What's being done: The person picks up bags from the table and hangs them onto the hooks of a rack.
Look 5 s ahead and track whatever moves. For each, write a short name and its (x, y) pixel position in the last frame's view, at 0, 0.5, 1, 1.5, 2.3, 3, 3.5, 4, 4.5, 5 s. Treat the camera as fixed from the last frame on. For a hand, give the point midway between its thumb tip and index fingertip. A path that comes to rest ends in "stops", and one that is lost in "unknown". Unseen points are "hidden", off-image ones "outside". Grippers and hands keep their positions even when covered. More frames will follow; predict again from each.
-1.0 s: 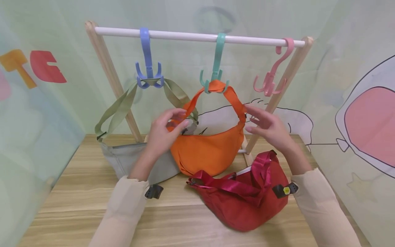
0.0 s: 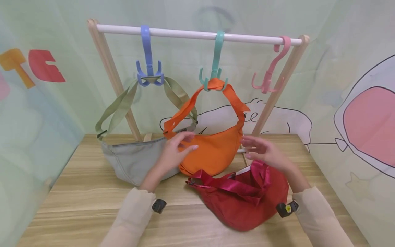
left hand: (189, 141) (197, 152) (206, 163) (218, 172) (225, 178) (226, 179) (225, 181) (225, 182) stops
right hand: (235, 147) (236, 164) (238, 175) (241, 181) (245, 187) (247, 191) stops

